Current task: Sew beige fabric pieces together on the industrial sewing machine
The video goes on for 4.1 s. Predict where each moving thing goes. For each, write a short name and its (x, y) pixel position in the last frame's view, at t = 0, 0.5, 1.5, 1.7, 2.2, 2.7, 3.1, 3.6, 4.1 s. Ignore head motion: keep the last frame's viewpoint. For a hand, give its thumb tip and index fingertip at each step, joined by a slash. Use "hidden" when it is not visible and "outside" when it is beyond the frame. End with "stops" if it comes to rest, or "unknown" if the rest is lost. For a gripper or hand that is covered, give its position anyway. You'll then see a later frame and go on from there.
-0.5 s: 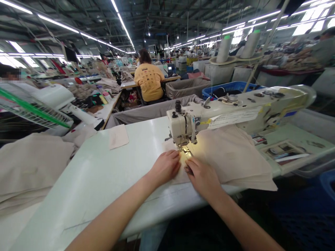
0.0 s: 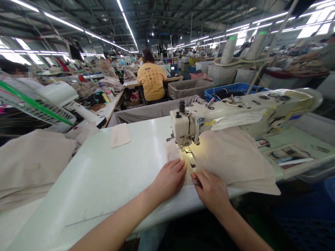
beige fabric piece: (232, 157) (232, 157) (225, 158) (225, 159) (187, 185) (173, 175) (171, 176) (170, 180) (170, 179)
small dark thread snips: (196, 181) (197, 182) (234, 183) (233, 178) (218, 177) (205, 177) (197, 179) (199, 180) (200, 180)
left hand: (183, 175)/(188, 167) (178, 178)/(183, 168) (165, 157)/(166, 150) (172, 163)/(177, 154) (165, 196)/(175, 190) (154, 177)/(154, 183) (149, 179)/(150, 175) (147, 187)/(154, 180) (147, 185)/(154, 179)
right hand: (196, 177)/(195, 180) (196, 177)/(194, 180) (227, 181)/(219, 177) (231, 176)/(221, 175) (201, 231)/(194, 197) (192, 173)/(201, 170) (188, 176)/(188, 177) stops

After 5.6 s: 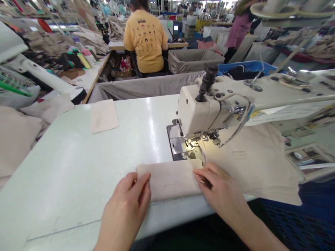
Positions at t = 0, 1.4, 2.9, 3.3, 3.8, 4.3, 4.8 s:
beige fabric piece: (169, 180) (178, 141) (172, 127) (171, 125) (170, 124) (150, 144) (165, 174)
small dark thread snips: (205, 181) (192, 172) (188, 161) (189, 169) (189, 170) (190, 171) (195, 176)
left hand: (146, 184)/(149, 176) (180, 141)/(184, 130) (183, 153)/(188, 152) (182, 150)/(188, 146) (180, 150)/(187, 143) (177, 150)/(179, 148) (181, 160)/(189, 153)
right hand: (201, 176)/(195, 176) (190, 170)/(189, 167) (189, 162)/(186, 154) (190, 169)/(185, 159) (191, 170)/(185, 160) (192, 170)/(187, 164) (193, 175)/(189, 170)

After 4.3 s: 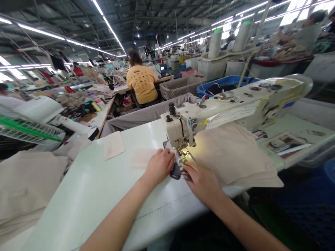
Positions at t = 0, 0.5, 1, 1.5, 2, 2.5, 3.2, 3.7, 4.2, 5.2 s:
beige fabric piece: (151, 158) (166, 182) (165, 180) (166, 176) (162, 175) (159, 157) (156, 156) (152, 173) (165, 179) (168, 179)
small dark thread snips: (186, 175) (190, 179) (189, 179) (189, 177) (190, 178) (185, 168) (187, 178) (194, 181) (202, 183) (195, 176)
left hand: (173, 159)/(175, 158) (177, 168)/(183, 161) (177, 167)/(183, 160) (177, 166)/(183, 160) (183, 177)/(188, 172) (177, 158)/(181, 157) (176, 159)/(181, 155) (173, 174)/(179, 167) (151, 170)/(149, 171) (152, 174)/(149, 175)
right hand: (187, 174)/(183, 170) (189, 178)/(186, 175) (188, 178)/(185, 175) (188, 177)/(186, 174) (190, 177)/(185, 171) (184, 168)/(183, 166) (188, 177)/(182, 169) (192, 178)/(188, 174) (204, 182)/(191, 174) (188, 180)/(184, 166)

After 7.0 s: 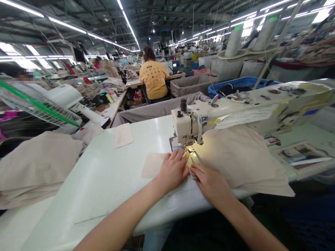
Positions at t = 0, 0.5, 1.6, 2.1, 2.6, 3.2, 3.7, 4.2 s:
beige fabric piece: (167, 165) (168, 165) (165, 155) (164, 147) (163, 148) (188, 186) (188, 181) (183, 164)
small dark thread snips: (195, 176) (194, 175) (192, 169) (191, 168) (192, 175) (198, 180) (197, 183) (192, 168)
left hand: (187, 167)/(189, 156) (187, 166)/(190, 156) (187, 167)/(188, 167) (184, 156)/(186, 154) (183, 157)/(187, 153) (188, 176)/(190, 172) (186, 175)/(190, 170) (181, 160)/(185, 158)
right hand: (197, 176)/(189, 174) (197, 174)/(190, 173) (194, 168)/(188, 165) (192, 168)/(187, 164) (193, 173)/(186, 166) (197, 178)/(192, 174) (201, 181)/(191, 176) (194, 169)/(188, 166)

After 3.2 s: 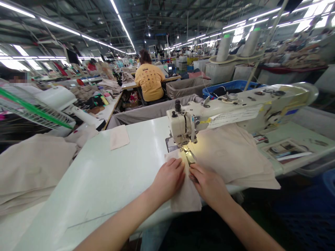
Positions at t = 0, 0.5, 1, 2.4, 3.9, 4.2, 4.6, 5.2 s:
beige fabric piece: (183, 183) (183, 178) (178, 163) (177, 157) (161, 114) hidden hidden hidden
beige fabric piece: (230, 153) (230, 153) (230, 153) (230, 153) (230, 153) (227, 155) (221, 152) (203, 170)
small dark thread snips: (194, 178) (192, 181) (187, 167) (198, 180) (198, 181) (224, 174) (216, 168) (235, 195)
left hand: (183, 174)/(186, 170) (181, 173)/(186, 168) (177, 160)/(181, 158) (180, 168)/(184, 161) (174, 164)/(173, 165) unknown
right hand: (193, 177)/(188, 173) (196, 179)/(187, 175) (189, 167)/(184, 165) (195, 174)/(197, 180) (198, 178)/(195, 181) (219, 171)/(214, 164) (214, 165)/(215, 169) (238, 190)/(218, 178)

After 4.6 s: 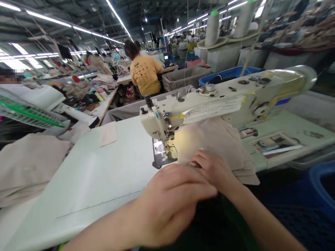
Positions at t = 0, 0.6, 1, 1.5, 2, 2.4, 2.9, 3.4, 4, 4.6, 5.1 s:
beige fabric piece: (206, 148) (184, 166) (152, 186) (151, 172) (150, 176) (154, 177) (155, 177) (152, 176) (150, 175) stops
small dark thread snips: (195, 165) (208, 192) (179, 202) (176, 174) (177, 175) (176, 178) (177, 179) (177, 178) (178, 176) stops
left hand: (160, 248)/(172, 234) (152, 189)/(168, 180) (129, 203)/(141, 194) (129, 176)/(134, 182) (121, 184)/(116, 170) (126, 182)/(133, 177) (128, 182)/(135, 176) (126, 178)/(133, 176) stops
right hand: (193, 162)/(195, 166) (213, 187)/(194, 175) (183, 195)/(172, 200) (167, 171)/(172, 170) (169, 174)/(170, 173) (163, 175)/(168, 172) (165, 177)/(169, 174) (166, 175)/(168, 173) (171, 171)/(168, 173) (171, 171)/(169, 174) (170, 171)/(170, 176)

